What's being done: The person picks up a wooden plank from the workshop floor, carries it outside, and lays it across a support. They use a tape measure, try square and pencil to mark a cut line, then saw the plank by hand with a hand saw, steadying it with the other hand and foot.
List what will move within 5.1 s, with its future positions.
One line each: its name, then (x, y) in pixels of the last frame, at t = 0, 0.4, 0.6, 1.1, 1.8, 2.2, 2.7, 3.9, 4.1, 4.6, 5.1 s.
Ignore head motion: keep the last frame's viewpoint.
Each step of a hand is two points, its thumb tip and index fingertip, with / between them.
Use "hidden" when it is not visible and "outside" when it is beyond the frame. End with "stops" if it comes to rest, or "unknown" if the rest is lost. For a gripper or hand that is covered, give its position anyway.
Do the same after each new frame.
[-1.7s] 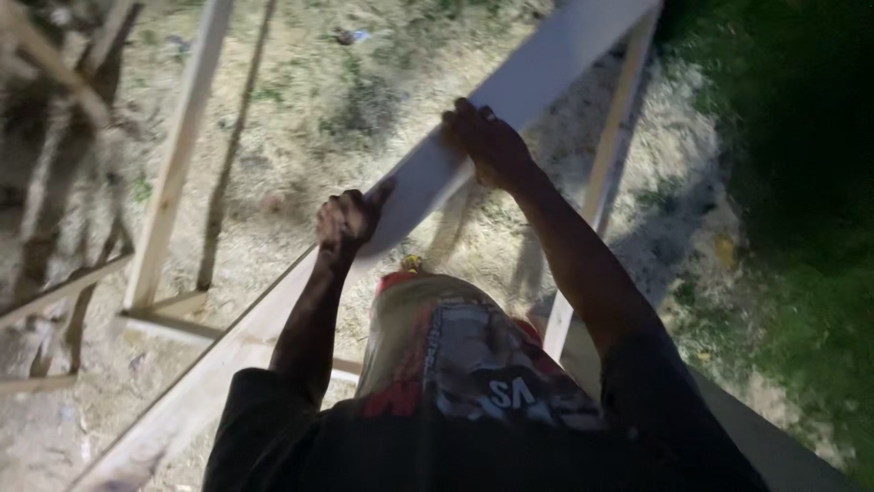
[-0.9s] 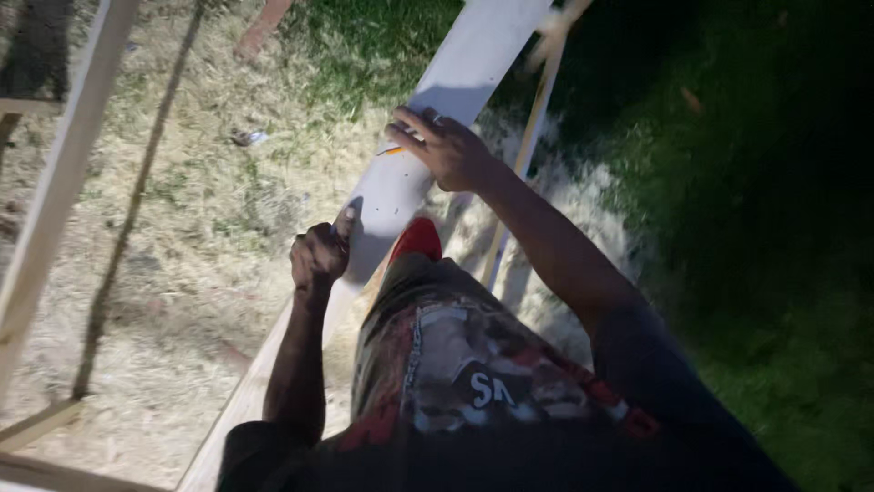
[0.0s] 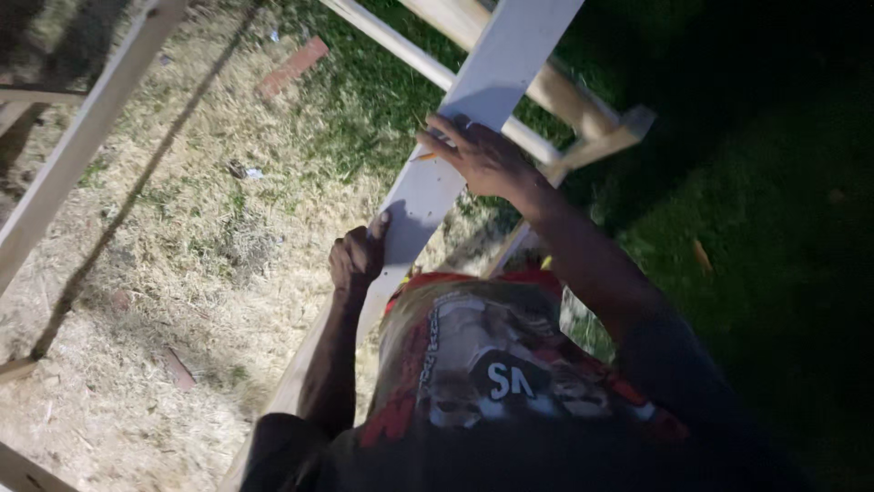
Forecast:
long pale wooden plank: (412, 212) (537, 191) (576, 187) (616, 192) (606, 132) (511, 126) (468, 103) (477, 95) stops
yellow pencil: (429, 156) (545, 129) (573, 117) (606, 134) (567, 114) (496, 108) (437, 102) (465, 86) (465, 84) (465, 74) (454, 77)
left hand: (384, 217)/(368, 242) (508, 197)/(490, 232) (554, 189)/(537, 230) (598, 213)/(589, 245) (614, 162)/(613, 189) (535, 148)/(549, 176) (491, 109)/(502, 136) (508, 111)/(511, 113) (509, 109)/(512, 111) (510, 96)/(513, 100) (505, 95)/(509, 96)
right hand: (465, 162)/(422, 132) (572, 123)/(543, 103) (608, 118)/(571, 96) (618, 116)/(599, 127) (558, 93)/(548, 109) (469, 107)/(458, 121) (425, 89)/(425, 85) (455, 76)/(456, 78) (456, 73)/(457, 76) (454, 66)/(455, 70) (446, 71)/(446, 71)

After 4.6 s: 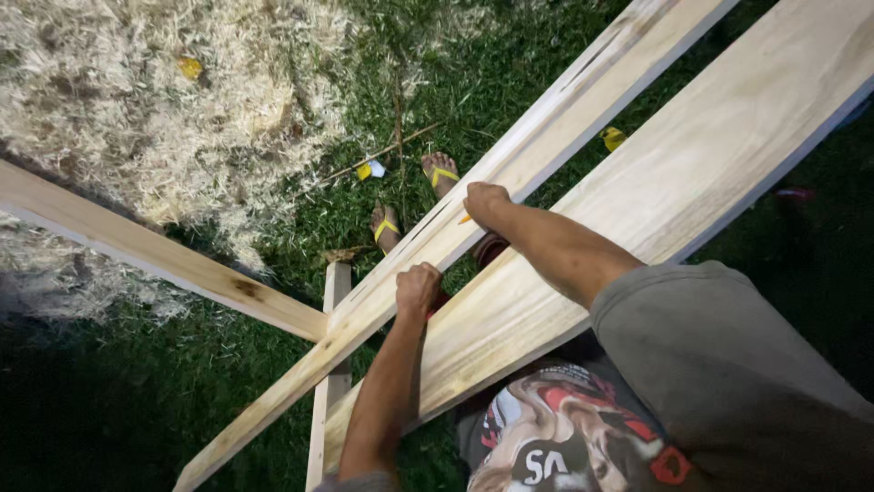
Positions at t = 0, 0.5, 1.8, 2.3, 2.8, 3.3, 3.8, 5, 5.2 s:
long pale wooden plank: (448, 232) (443, 230) (460, 220) (455, 219) (416, 254) (424, 240) (412, 238) (378, 278) (375, 284)
yellow pencil: (466, 219) (464, 208) (481, 201) (482, 193) (434, 239) (385, 292) (311, 348) hidden hidden
left hand: (427, 272)/(422, 275) (430, 265)/(428, 269) (446, 260)/(445, 265) (459, 263)/(438, 263) (417, 281)/(407, 284) (367, 311)/(368, 303) (353, 316)/(355, 300) (349, 318)/(345, 307) (348, 321)/(344, 308)
right hand: (477, 207)/(474, 204) (473, 199)/(473, 197) (499, 199)/(487, 188) (511, 201)/(488, 182) (452, 248)/(449, 229) (400, 294)/(396, 284) (304, 362)/(312, 345) (370, 303)/(367, 286) (362, 294)/(359, 278)

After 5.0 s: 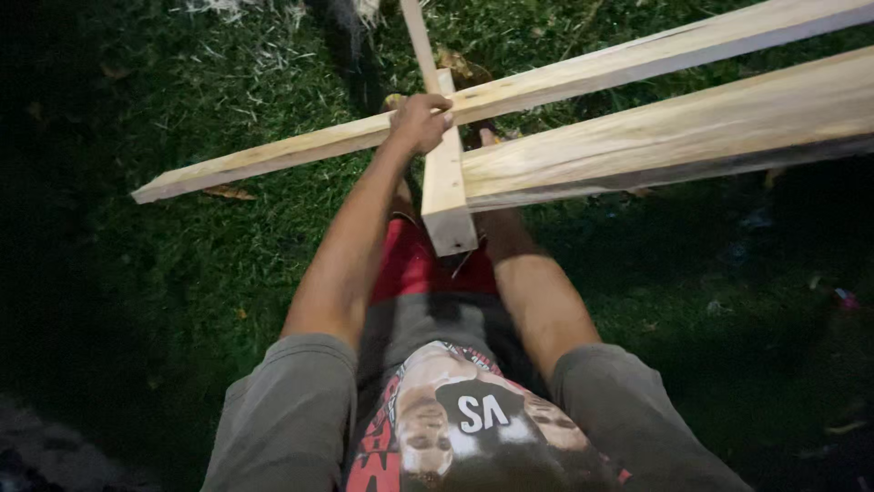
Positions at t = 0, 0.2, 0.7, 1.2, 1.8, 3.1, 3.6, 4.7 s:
long pale wooden plank: (512, 93) (514, 92) (523, 88) (530, 86) (559, 77) (401, 21) outside hidden
yellow pencil: hidden hidden (482, 130) (775, 206) (610, 43) outside outside hidden
left hand: (448, 121)/(446, 108) (454, 117)/(453, 104) (459, 112)/(456, 100) (450, 117)/(456, 96) (479, 130)/(462, 103) (332, 65)/(315, 36) outside unknown
right hand: (459, 134)/(463, 116) (458, 118)/(462, 100) (482, 128)/(474, 114) (722, 174)/(752, 167) (636, 81)/(625, 47) (486, 6)/outside outside unknown

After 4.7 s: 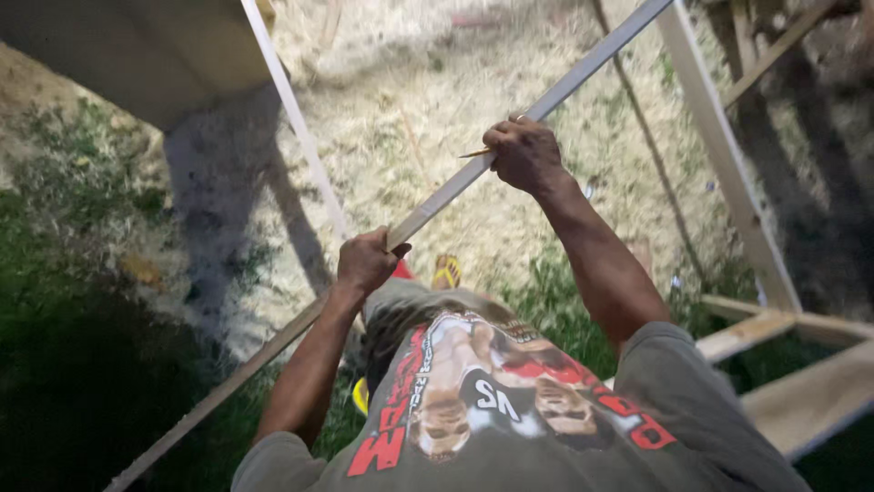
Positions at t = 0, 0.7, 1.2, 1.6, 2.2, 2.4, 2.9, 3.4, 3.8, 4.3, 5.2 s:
long pale wooden plank: (440, 200) outside outside outside outside outside outside outside outside outside outside
yellow pencil: (475, 153) outside outside outside outside outside outside outside outside outside outside
left hand: (409, 244)/(391, 244) (420, 27)/(402, 38) outside outside outside outside outside outside outside outside outside
right hand: (497, 156)/(497, 150) outside outside outside outside outside outside outside outside outside outside

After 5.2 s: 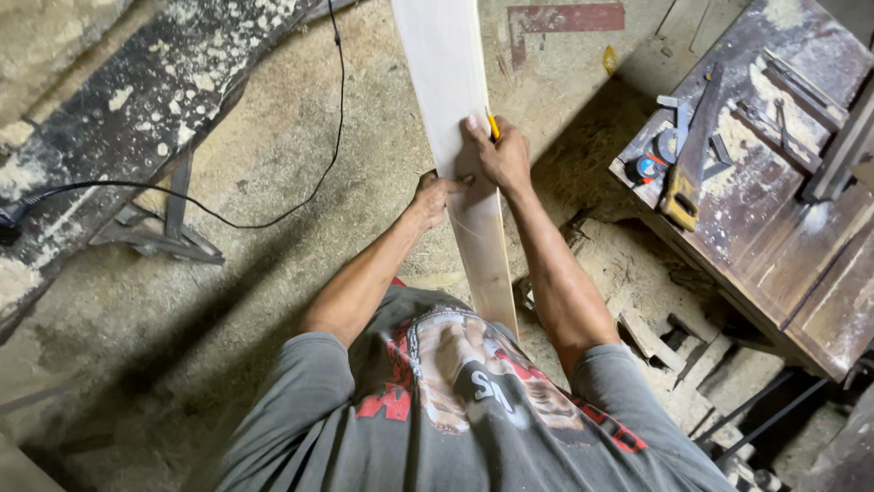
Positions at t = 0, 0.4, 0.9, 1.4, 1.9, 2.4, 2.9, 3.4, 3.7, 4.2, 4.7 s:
long pale wooden plank: (451, 116) (322, 70) (172, 50) (195, 79) (200, 58) (187, 36) stops
yellow pencil: (493, 126) (377, 94) (391, 182) (382, 143) (347, 98) (358, 93) (479, 162) (622, 225) (674, 227) (697, 203) (697, 203)
hand saw with yellow handle: (694, 153) (694, 153) (694, 153) (694, 153) (694, 153) (694, 153) (694, 153) (694, 153) (694, 153) (687, 183) (690, 166)
left hand: (469, 186)/(470, 174) (386, 152)/(391, 147) (272, 118)/(284, 121) (235, 104)/(252, 117) (276, 130)/(274, 143) (322, 153)/(314, 159) (426, 175)/(421, 172) (539, 206)/(530, 202) (577, 214)/(568, 209) (579, 214)/(569, 212) (542, 171)/(533, 172)
right hand: (468, 118)/(483, 135) (352, 98)/(378, 114) (374, 219)/(407, 179) (384, 182)/(403, 141) (357, 140)/(369, 97) (359, 117)/(370, 99) (476, 173)/(476, 180) (611, 237)/(614, 236) (661, 231)/(655, 240) (615, 217)/(636, 226) (628, 210)/(641, 210)

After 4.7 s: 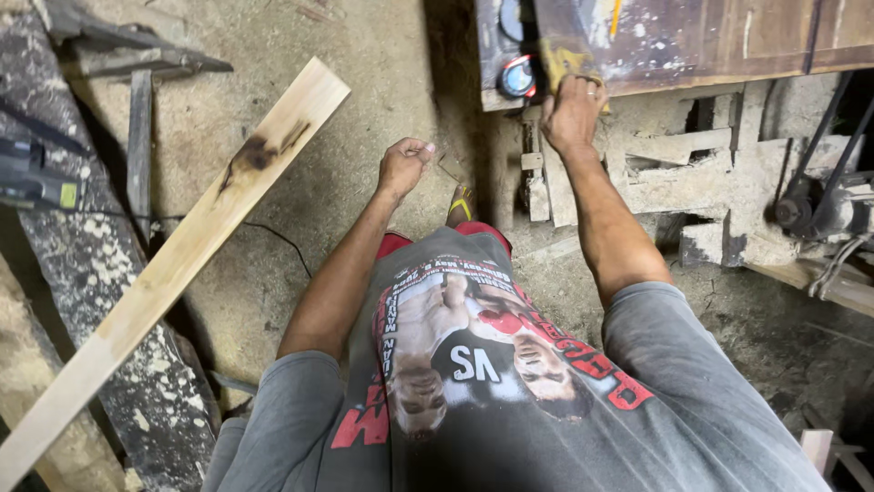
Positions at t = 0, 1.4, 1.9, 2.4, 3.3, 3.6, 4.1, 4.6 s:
long pale wooden plank: (89, 372) (78, 376) (93, 374) (120, 369) (136, 361) (144, 357) (139, 361) (136, 362)
hand saw with yellow handle: (563, 41) (162, 368) (124, 366) (165, 379) (197, 364) (207, 359) (219, 361) (216, 362)
left hand: (434, 146)/(429, 149) (223, 289)/(176, 267) (241, 270)/(205, 233) (264, 308)/(229, 268) (242, 277)/(245, 280) stops
right hand: (548, 94)/(561, 80) (230, 375)/(250, 375) (202, 385)/(207, 361) (218, 405)/(229, 380) (226, 399)/(234, 376) (232, 398)/(239, 374) (237, 405)/(246, 380) (239, 408)/(249, 382)

